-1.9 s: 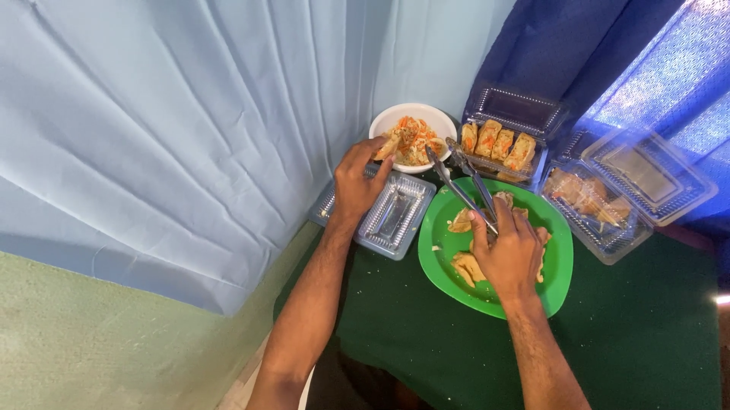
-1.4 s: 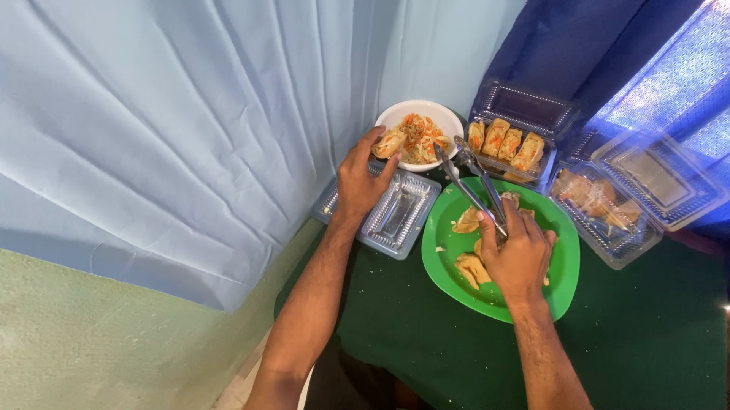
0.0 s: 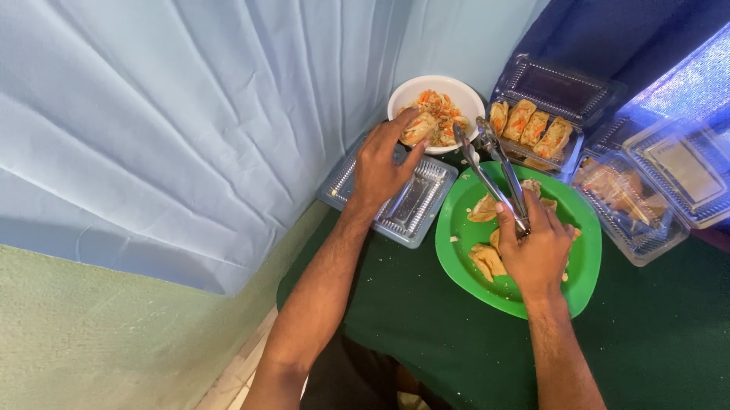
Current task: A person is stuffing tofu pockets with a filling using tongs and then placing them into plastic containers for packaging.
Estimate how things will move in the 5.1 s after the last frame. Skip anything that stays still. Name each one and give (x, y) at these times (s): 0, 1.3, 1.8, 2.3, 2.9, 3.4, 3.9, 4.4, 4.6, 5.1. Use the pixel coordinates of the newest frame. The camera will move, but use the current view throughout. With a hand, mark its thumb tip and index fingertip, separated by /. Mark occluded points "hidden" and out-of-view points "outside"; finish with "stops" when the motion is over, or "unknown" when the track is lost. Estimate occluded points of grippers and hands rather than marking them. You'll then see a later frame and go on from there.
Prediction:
metal tongs: (497, 173) (501, 175) (483, 136) (474, 106) (472, 108) (465, 124) (489, 125) stops
stuffed tofu pocket: (417, 128) (387, 117) stops
left hand: (426, 138)/(418, 108) (396, 128)/(377, 103) (400, 130)/(387, 107) (400, 130)/(381, 103) stops
right hand: (497, 204)/(520, 191) (509, 207)/(526, 192) (494, 161)/(513, 142) (480, 111)/(497, 134) (481, 112)/(496, 136) (493, 139)/(493, 140) (499, 135)/(505, 152) (515, 120)/(515, 142) (515, 124)/(523, 161) (519, 121)/(531, 158)

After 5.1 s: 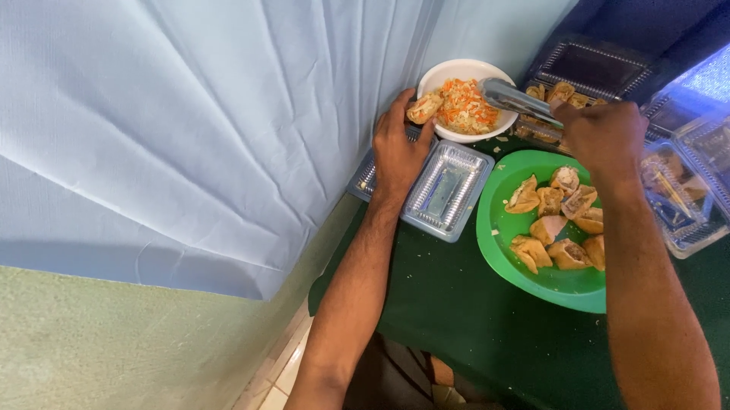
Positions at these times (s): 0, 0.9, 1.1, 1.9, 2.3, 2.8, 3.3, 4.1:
metal tongs: (532, 107) (535, 105) (534, 102) (511, 108) (526, 112) (529, 120) (512, 121) (502, 124)
left hand: (431, 120)/(411, 90) (432, 120)/(411, 90) (433, 120)/(411, 89) (436, 121)/(422, 90) (431, 117)/(429, 94) (431, 118)/(429, 94) (432, 118)/(415, 84) (432, 121)/(413, 83)
right hand: (559, 105)/(576, 143) (561, 106)/(571, 139) (567, 107)/(578, 147) (551, 113)/(557, 158) (558, 126)/(556, 164) (553, 129)/(560, 131) (529, 118)/(529, 138) (537, 127)/(532, 143)

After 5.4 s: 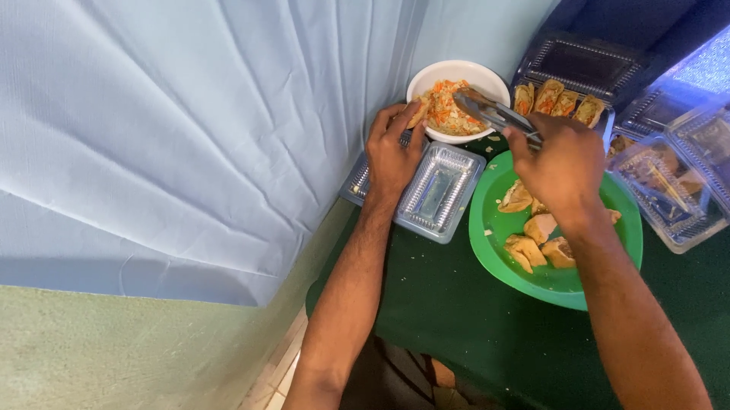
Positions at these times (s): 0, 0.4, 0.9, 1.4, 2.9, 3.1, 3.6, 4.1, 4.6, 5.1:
metal tongs: (500, 117) (483, 111) (507, 106) (492, 124) (468, 118) (471, 117) (497, 116) (480, 130) (492, 126) (503, 125)
stuffed tofu pocket: (417, 112) (416, 109) (416, 110) (412, 112) (401, 107) (401, 107) (408, 110) stops
left hand: (420, 122)/(416, 100) (422, 118)/(414, 91) (421, 121)/(413, 102) (421, 122)/(400, 91) (414, 114)/(384, 88) (413, 115)/(384, 87) (416, 123)/(388, 87) (424, 123)/(397, 87) (421, 122)/(406, 96) (421, 120)/(418, 98)
right hand: (508, 128)/(522, 130) (490, 123)/(506, 109) (534, 114)/(535, 110) (527, 130)/(526, 128) (487, 126)/(491, 119) (489, 123)/(491, 119) (533, 126)/(529, 143) (510, 144)/(516, 135) (524, 139)/(526, 134) (534, 136)/(536, 132)

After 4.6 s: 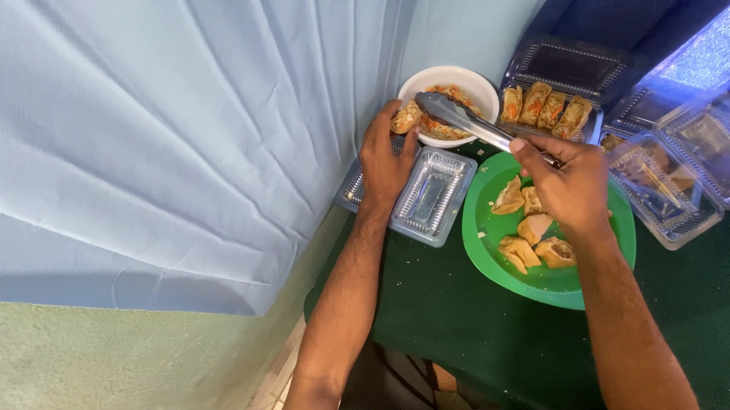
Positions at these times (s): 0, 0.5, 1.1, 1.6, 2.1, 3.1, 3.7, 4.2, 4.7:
metal tongs: (484, 130) (496, 129) (492, 129) (488, 129) (487, 127) (512, 125) stops
clear plastic clamshell container: (680, 173) (680, 173) (680, 173) (680, 173) (680, 173) (686, 172) (729, 145) outside (696, 99)
left hand: (414, 128)/(398, 103) (413, 126)/(409, 105) (417, 122)/(407, 93) (420, 125)/(414, 102) (423, 123)/(415, 96) (421, 131)/(401, 97) stops
right hand: (515, 142)/(517, 137) (525, 139)/(528, 135) (512, 150)/(517, 149) (498, 149)/(514, 137) (491, 154)/(518, 122) (729, 182)/outside outside outside outside

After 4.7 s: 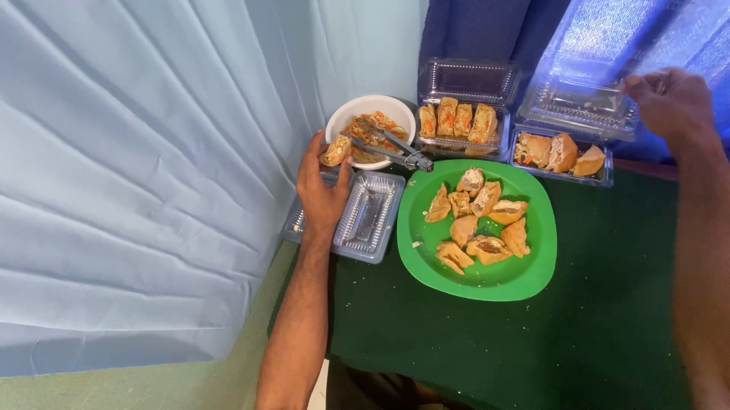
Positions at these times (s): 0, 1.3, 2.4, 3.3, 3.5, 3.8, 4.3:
stuffed tofu pocket: (335, 150) (337, 149) (336, 150) (332, 148) (351, 139) (415, 135) (523, 119)
clear plastic clamshell container: (584, 88) (592, 130) (572, 114) (575, 111) (572, 110) (577, 110) (581, 109)
left hand: (347, 159)/(320, 133) (348, 158)/(321, 133) (348, 159)/(321, 134) (344, 154)/(313, 131) (365, 149)/(332, 122) (428, 150)/(403, 112) (533, 135)/(524, 100)
right hand: (628, 82)/(637, 87) (603, 156)/(606, 159) (611, 130)/(632, 122) (537, 147)/(567, 125) (536, 148)/(574, 127) (538, 146)/(578, 126) (536, 150)/(583, 127)

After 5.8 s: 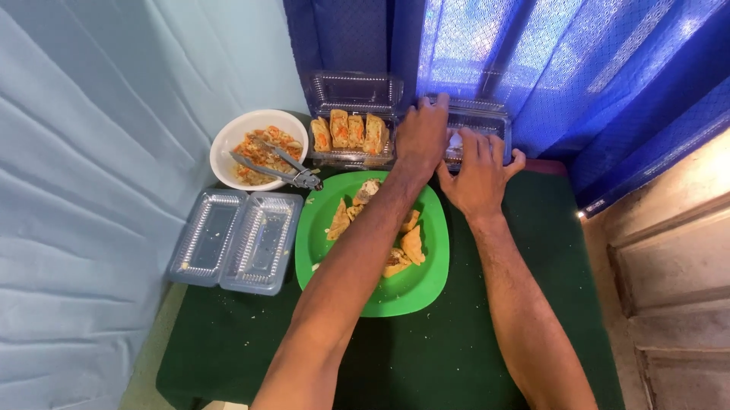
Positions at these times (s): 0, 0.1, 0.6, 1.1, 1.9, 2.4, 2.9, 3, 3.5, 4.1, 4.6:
left hand: (450, 132)/(443, 109) (452, 135)/(443, 110) (454, 132)/(442, 105) (451, 134)/(442, 107) (455, 135)/(442, 109) (457, 133)/(444, 105) (465, 116)/(448, 87) (458, 105)/(449, 82) (281, 143)/(279, 142) (206, 170)/(202, 165) (205, 170)/(203, 167)
right hand: (441, 155)/(461, 131) (441, 155)/(461, 131) (441, 152)/(459, 134) (441, 153)/(461, 134) (444, 149)/(459, 135) (448, 150)/(465, 128) (448, 150)/(472, 120) (461, 141)/(483, 122) (484, 138)/(498, 122) (477, 141)/(496, 123) (472, 137)/(495, 122)

